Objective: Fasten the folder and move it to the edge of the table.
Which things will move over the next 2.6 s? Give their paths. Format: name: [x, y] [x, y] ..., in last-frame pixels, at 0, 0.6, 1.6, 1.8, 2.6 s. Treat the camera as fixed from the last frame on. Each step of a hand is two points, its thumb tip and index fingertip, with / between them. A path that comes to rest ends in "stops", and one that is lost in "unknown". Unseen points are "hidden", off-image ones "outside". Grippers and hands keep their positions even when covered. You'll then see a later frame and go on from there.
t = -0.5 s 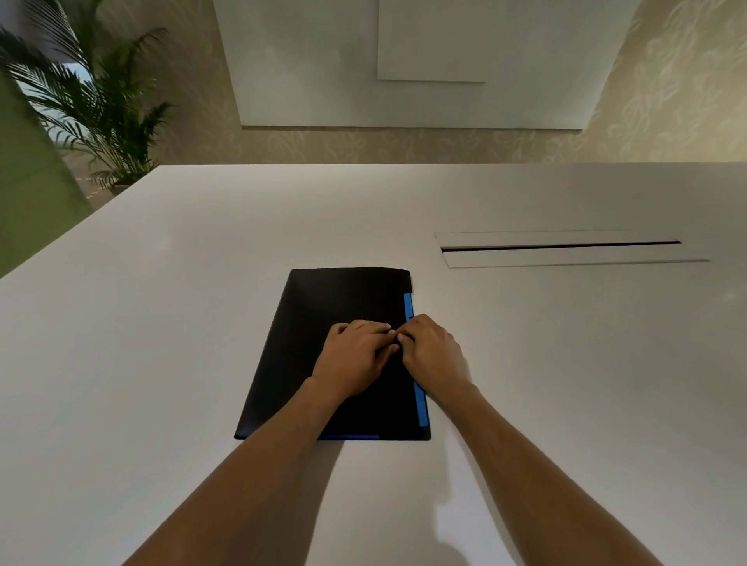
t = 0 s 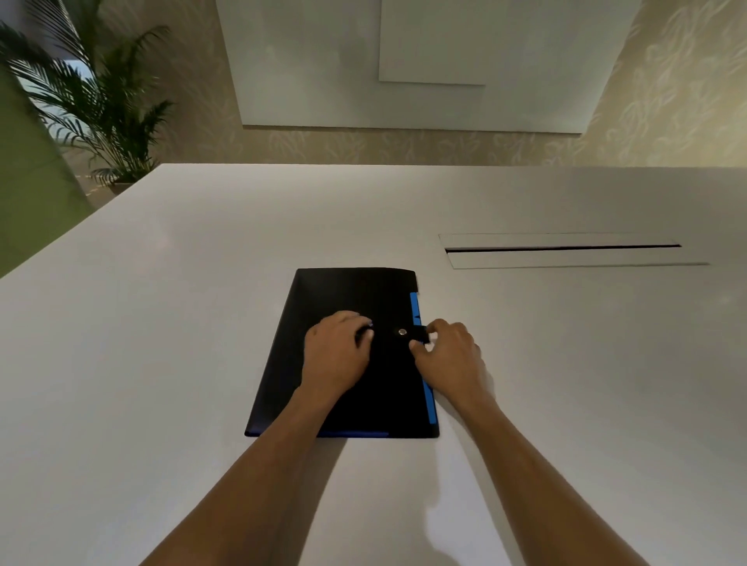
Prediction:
black folder with blue trim: [349, 345] [360, 347] [439, 211] [436, 213] [432, 208]
left hand: [371, 331]/[369, 317] [314, 325]/[289, 308] [407, 223]/[402, 212] [407, 222]/[400, 213] [415, 231]/[406, 224]
right hand: [414, 336]/[427, 328] [409, 352]/[428, 352] [477, 225]/[488, 214] [471, 224]/[479, 216] [453, 229]/[454, 233]

